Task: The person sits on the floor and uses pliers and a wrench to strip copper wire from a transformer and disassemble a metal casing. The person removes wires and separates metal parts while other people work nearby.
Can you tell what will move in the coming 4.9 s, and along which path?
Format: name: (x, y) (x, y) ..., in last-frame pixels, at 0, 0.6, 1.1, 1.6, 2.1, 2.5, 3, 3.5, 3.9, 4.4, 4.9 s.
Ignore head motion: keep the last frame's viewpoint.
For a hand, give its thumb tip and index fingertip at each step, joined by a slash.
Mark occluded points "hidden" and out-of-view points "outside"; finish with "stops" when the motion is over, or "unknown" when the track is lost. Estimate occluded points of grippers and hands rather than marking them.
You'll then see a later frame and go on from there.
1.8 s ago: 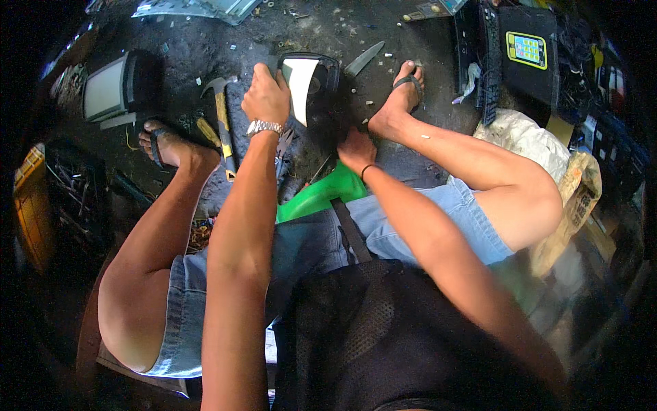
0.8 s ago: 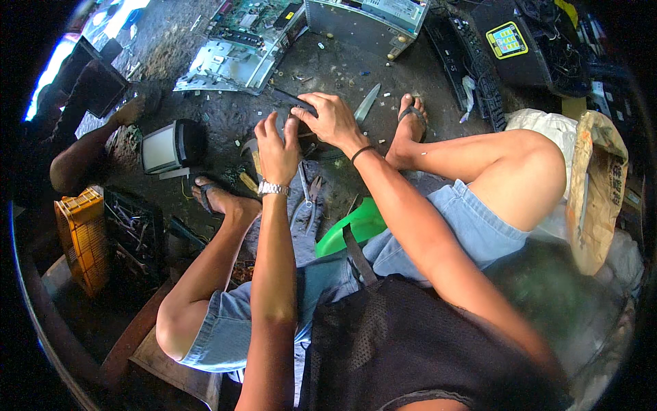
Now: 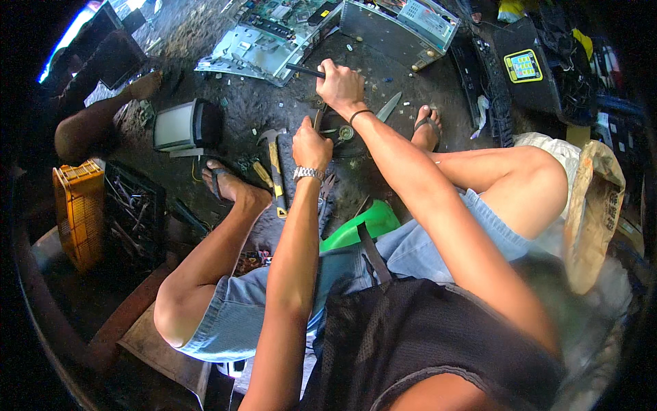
curved white sheet: (318, 119) (321, 121) (318, 129) (319, 124) (320, 128) (321, 131) (319, 136) (325, 128) (336, 131) (337, 117) (341, 120)
flat black metal strips: (308, 71) (308, 68) (324, 101) (330, 104) (344, 109) (344, 112) (339, 111) (333, 103) (298, 112) (312, 87) (328, 59)
left hand: (321, 138)/(310, 121) (322, 139)/(310, 118) (319, 143)/(305, 123) (320, 139)/(307, 120) (322, 137)/(308, 119) (316, 149)/(305, 124) (318, 152)/(305, 128) (330, 153)/(311, 125) (347, 156)/(322, 123) (342, 142)/(327, 117) (352, 147)/(330, 119)
right hand: (318, 72)/(324, 72) (320, 73)/(321, 66) (336, 116)/(338, 111) (332, 113)/(348, 111) (347, 119)/(362, 113) (352, 119)/(356, 100) (351, 116)/(367, 107) (342, 108)/(363, 98) (322, 109)/(321, 105) (325, 108)/(338, 109) (324, 66)/(332, 78)

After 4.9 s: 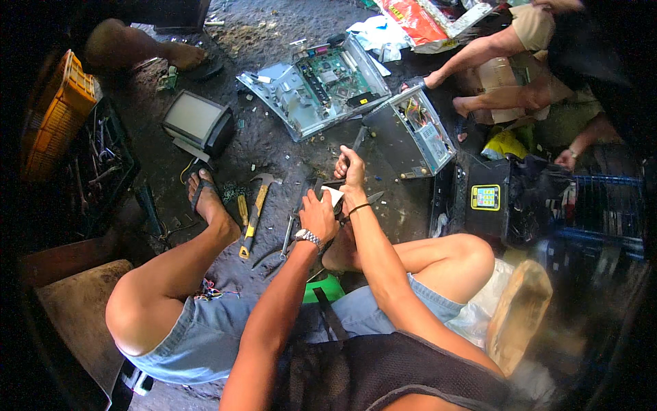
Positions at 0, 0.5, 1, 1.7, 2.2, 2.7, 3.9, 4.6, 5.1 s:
curved white sheet: (334, 195) (341, 202) (374, 216) (381, 213) (365, 207) (322, 189) (317, 189) (319, 196) (331, 191)
flat black metal strips: (356, 144) (326, 131) (186, 166) (250, 146) (298, 135) (349, 191) (333, 194) (318, 173) (339, 176)
black casing with round metal hub: (334, 208) (334, 208) (334, 208) (334, 208) (334, 208) (334, 208) (334, 208) (334, 208) (317, 210)
left hand: (332, 222)/(324, 191) (335, 216)/(327, 193) (368, 224)/(361, 210) (352, 220)/(343, 201) (367, 222)/(356, 199) (313, 197)/(319, 182) (310, 193)/(308, 179) (310, 228)/(320, 230) (298, 192)/(300, 194)
right hand: (344, 146)/(345, 158) (322, 128)/(319, 141) (198, 170)/(203, 160) (251, 122)/(257, 119) (319, 149)/(324, 143) (336, 207)/(350, 211) (334, 212)/(339, 210) (323, 199)/(323, 168) (344, 192)/(357, 184)

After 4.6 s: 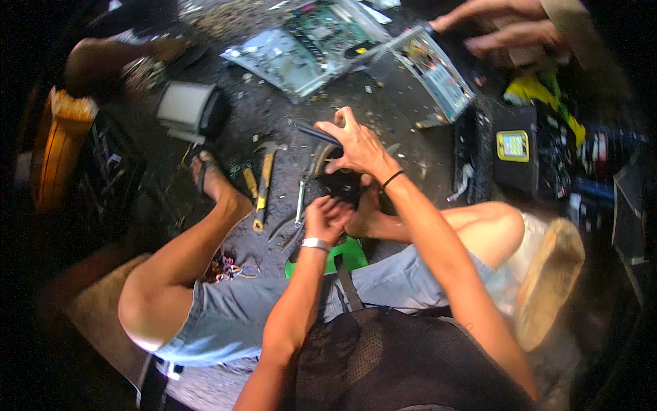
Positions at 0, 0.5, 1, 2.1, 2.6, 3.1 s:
curved white sheet: (322, 158) (338, 150) (337, 153) (330, 147) (326, 148) (324, 149)
flat black metal strips: (317, 134) (345, 133) (319, 129) (313, 124) (311, 128) (311, 129)
black casing with round metal hub: (341, 183) (326, 174) (329, 172) (322, 170) (324, 168) (317, 166)
left hand: (321, 192)/(333, 193) (307, 156)/(309, 157) (295, 174)/(291, 172) (299, 163)/(294, 163) (295, 175)/(289, 176) (296, 179)/(289, 177)
right hand: (327, 160)/(322, 127) (352, 150)/(366, 139) (321, 148)/(330, 132) stops

